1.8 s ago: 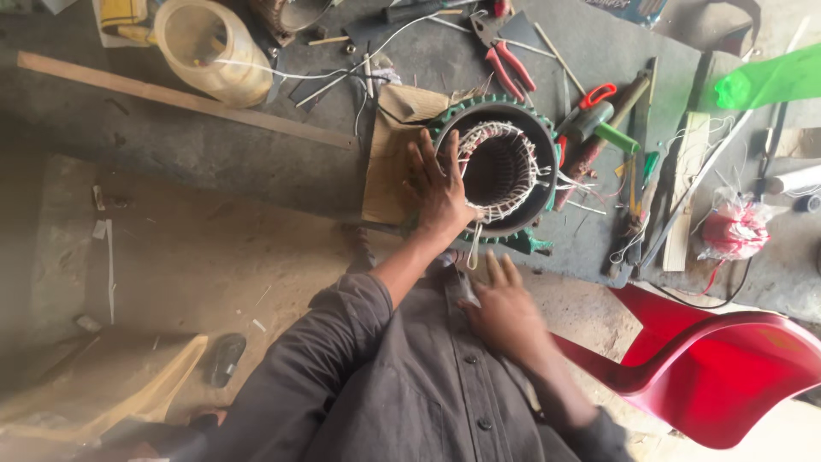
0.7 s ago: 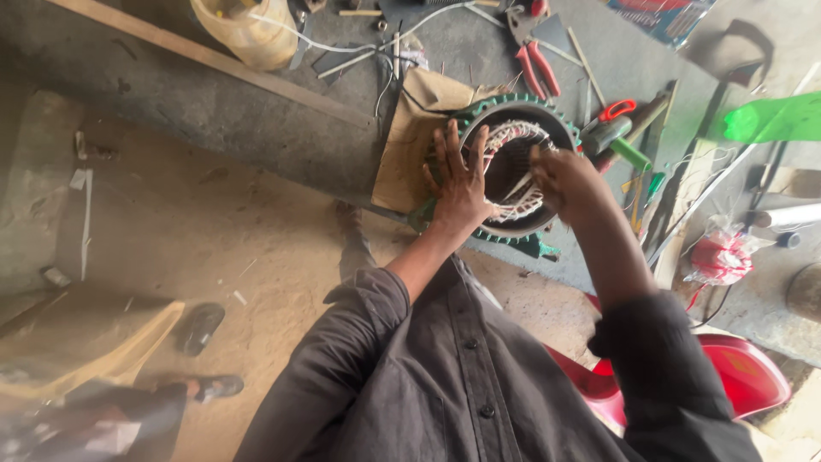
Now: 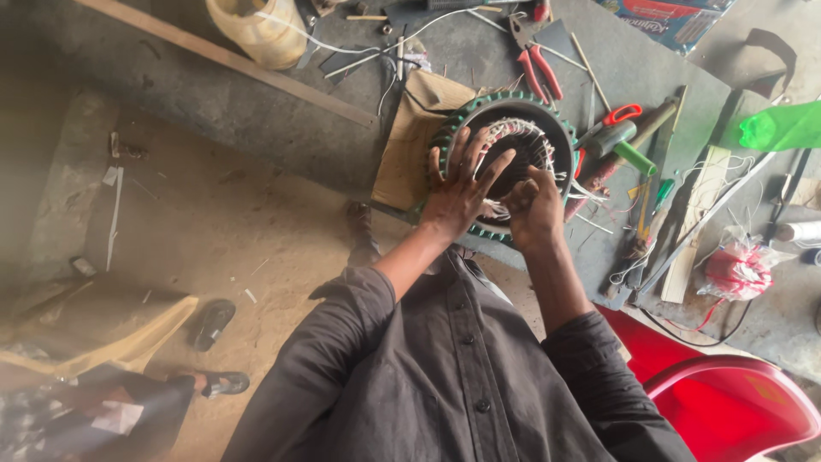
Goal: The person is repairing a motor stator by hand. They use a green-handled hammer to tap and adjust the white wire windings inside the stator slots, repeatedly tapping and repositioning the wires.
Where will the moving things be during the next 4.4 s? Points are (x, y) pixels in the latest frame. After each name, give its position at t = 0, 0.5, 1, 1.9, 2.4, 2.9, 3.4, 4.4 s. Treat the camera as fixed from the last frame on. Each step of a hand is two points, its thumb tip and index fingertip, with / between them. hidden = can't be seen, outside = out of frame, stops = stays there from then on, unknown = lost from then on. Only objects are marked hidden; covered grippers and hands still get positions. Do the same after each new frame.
green motor stator with white windings: (511, 167) (501, 158) (501, 156) (497, 155) (501, 159) (497, 158) stops
white lacing string: (495, 205) (483, 214) (492, 234) (498, 211) (505, 203) (505, 204) (492, 199) (502, 206)
left hand: (495, 215)/(511, 147) (490, 193)/(455, 114) (500, 213)/(487, 122) (507, 209)/(493, 120) (508, 216)/(499, 130) (505, 215)/(497, 130) (494, 188)/(466, 122) (487, 169)/(469, 126)
right hand: (526, 159)/(529, 178) (462, 228)/(475, 244) (488, 282)/(494, 258) (491, 175)/(501, 183) (515, 199)/(511, 209) (522, 186)/(508, 204) (514, 157)/(512, 180) (483, 146)/(485, 165)

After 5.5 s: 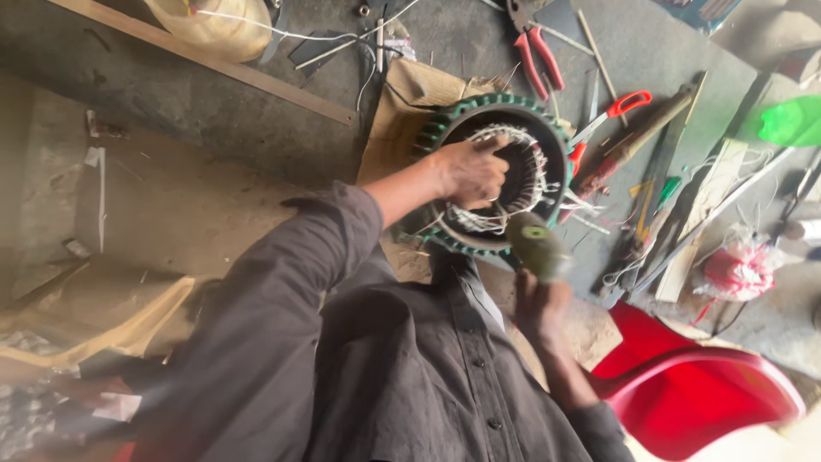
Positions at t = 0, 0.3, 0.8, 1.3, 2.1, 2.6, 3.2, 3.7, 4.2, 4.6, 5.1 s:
green motor stator with white windings: (498, 176) (508, 179) (511, 177) (508, 175) (489, 167) (502, 180) (511, 187) (510, 177) (495, 163) stops
green-handled hammer: (539, 250) (565, 306) (541, 242) (515, 234) (559, 173) (511, 198) (534, 183) (529, 172) (669, 173) (631, 202) (631, 202)
white lacing string: hidden hidden hidden hidden (496, 219) (500, 233) (510, 233) (508, 230) (477, 223) (497, 248) (507, 256)
left hand: (496, 212)/(472, 196) (501, 203)/(477, 198) (492, 204)/(480, 202) (500, 195)/(488, 192) (522, 272)/(495, 242) (511, 288)/(500, 258) (516, 293)/(506, 255) (513, 292)/(503, 253) (493, 262)/(488, 246) (512, 309)/(503, 294) (542, 319)/(525, 298)
right hand: (533, 266)/(537, 253) (520, 269)/(523, 271) (520, 257)/(527, 253) (505, 254)/(508, 253) (567, 202)/(553, 224) (519, 203)/(527, 235) (529, 228)/(529, 210) (530, 195)/(535, 223) (653, 177)/(660, 201) (592, 206)/(592, 189) (494, 209)/(490, 219)

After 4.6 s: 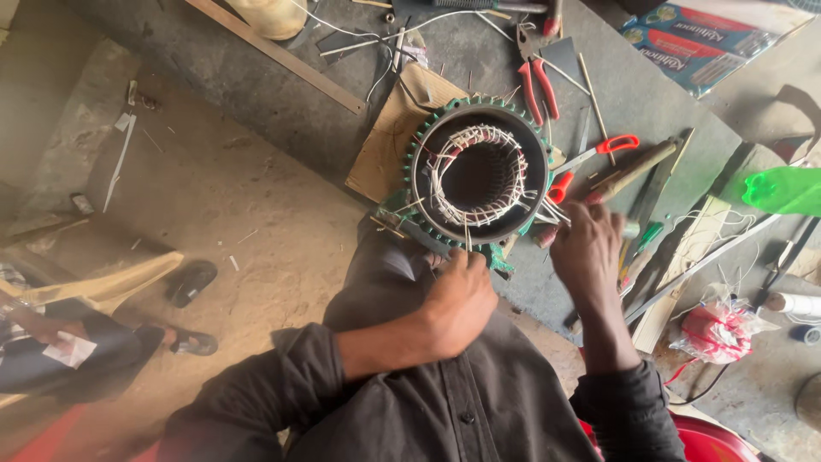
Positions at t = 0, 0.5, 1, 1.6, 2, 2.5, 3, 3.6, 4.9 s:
white lacing string: (467, 239) (479, 257) (472, 216) (463, 215) (457, 215) (450, 214) (470, 242) (478, 233) (481, 211)
left hand: (473, 304)/(468, 290) (503, 324)/(490, 302) (465, 281)/(447, 264) (452, 189)/(451, 125) (460, 165)/(438, 125) (449, 187)/(419, 119) (480, 220)/(418, 136) (493, 219)/(430, 140) (492, 221)/(439, 139)
right hand: (567, 222)/(568, 206) (476, 216)/(471, 225) (488, 174)/(492, 187) (467, 140)/(467, 167) (456, 152)/(460, 183) (454, 198)/(457, 216) (453, 296)/(470, 274) (483, 213)/(488, 210) (497, 174)/(495, 177)

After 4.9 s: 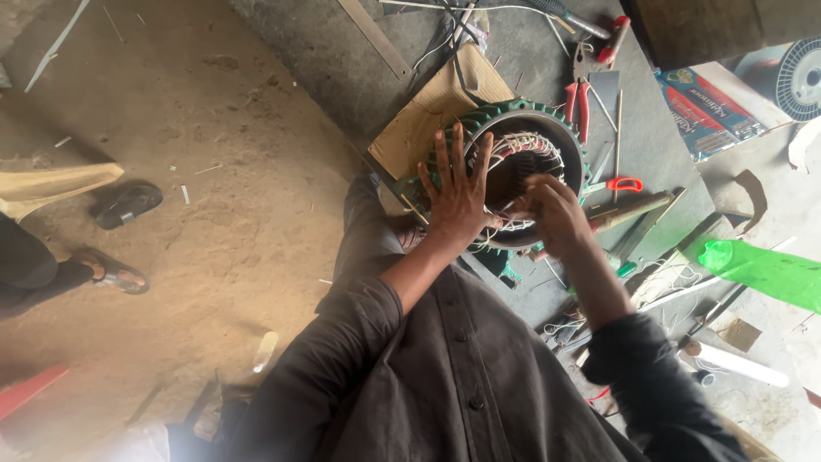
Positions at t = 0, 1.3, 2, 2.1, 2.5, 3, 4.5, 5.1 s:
green motor stator with white windings: (517, 177) (513, 175) (505, 191) (507, 193) (509, 191) (514, 182) (504, 187) (509, 180)
white lacing string: (503, 216) (505, 240) (489, 264) (489, 261) (462, 230) (467, 216) (457, 220) (466, 204)
left hand: (506, 226)/(487, 132) (502, 225)/(501, 212) (504, 244)/(492, 228) (503, 246)/(491, 229) (457, 219)/(469, 211) (463, 232)/(458, 239) (490, 170)/(524, 138) (462, 209)/(484, 107)
right hand: (525, 183)/(521, 185) (515, 250)/(508, 263) (484, 317)/(476, 309) (476, 304)/(483, 305) (412, 272)/(425, 281) (431, 252)/(419, 236) (506, 164)/(493, 178) (439, 210)/(440, 229)

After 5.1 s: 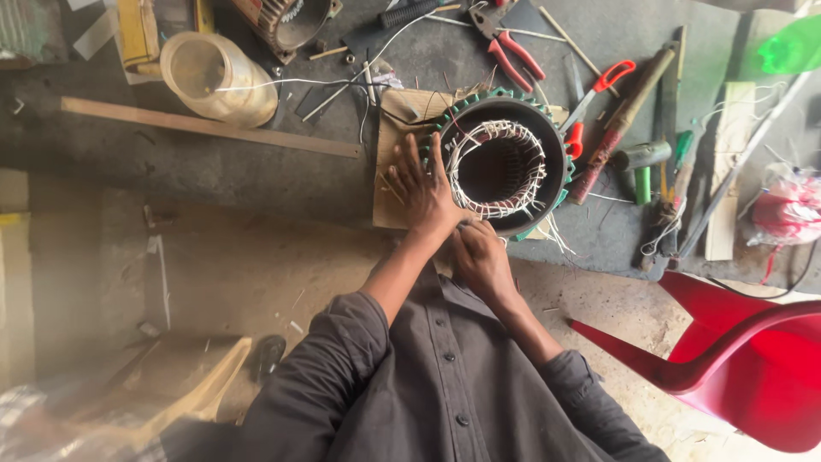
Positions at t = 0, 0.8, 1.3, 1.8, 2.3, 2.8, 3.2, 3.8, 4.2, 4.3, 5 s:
white lacing string: (472, 217) (475, 237) (479, 223) (482, 220) (485, 213) (491, 207) (489, 212) (491, 213) (505, 183) (504, 188) (501, 203)
left hand: (479, 215)/(430, 132) (495, 216)/(441, 129) (498, 214)/(440, 125) (496, 217)/(442, 129) (498, 217)/(445, 132) (491, 215)/(438, 130) (489, 205)/(472, 140) (482, 212)/(484, 183) (486, 213)/(482, 201) (486, 211)/(483, 200) (487, 217)/(500, 193)
right hand: (455, 237)/(468, 250) (518, 214)/(524, 189) (480, 213)/(507, 208) (486, 208)/(497, 206) (488, 197)/(502, 190) (537, 185)/(537, 190) (488, 172)/(491, 181) (497, 168)/(501, 202) (550, 138)/(534, 151) (570, 147)/(539, 169) (520, 206)/(510, 207)

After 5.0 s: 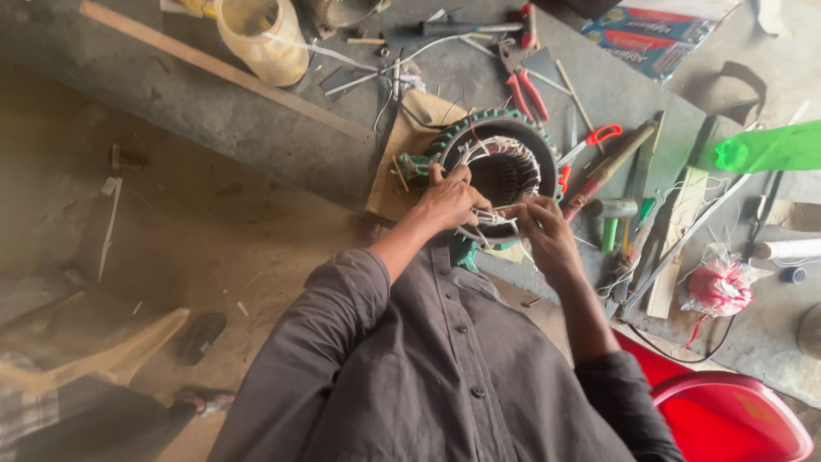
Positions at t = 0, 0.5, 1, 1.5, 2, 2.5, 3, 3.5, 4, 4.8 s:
green motor stator with white windings: (495, 178) (496, 177) (482, 182) (489, 191) (499, 193) (499, 192) (498, 190) (499, 194) stops
green-handled hammer: (612, 216) (612, 216) (615, 213) (703, 264) (505, 249) (542, 293) (532, 264) (603, 189) (514, 223) (506, 218)
white lacing string: (500, 210) (487, 242) (474, 208) (487, 207) hidden hidden hidden (489, 224) (494, 256) (492, 255)
left hand: (476, 228)/(492, 209) (497, 236)/(509, 221) (464, 203)/(445, 194) (477, 217)/(459, 199) (488, 197)/(468, 203) (492, 196)/(476, 203) (495, 199)/(480, 204) (504, 268)/(496, 262) (489, 291)/(487, 279) (493, 306)/(486, 270)
right hand: (519, 215)/(506, 216) (498, 226)/(490, 237) (591, 215)/(621, 207) (677, 273)/(667, 268) (511, 270)/(500, 270) (500, 268)/(503, 271) (507, 264)/(498, 276) (590, 214)/(575, 231) (527, 241)/(526, 256) (512, 236)/(516, 248)

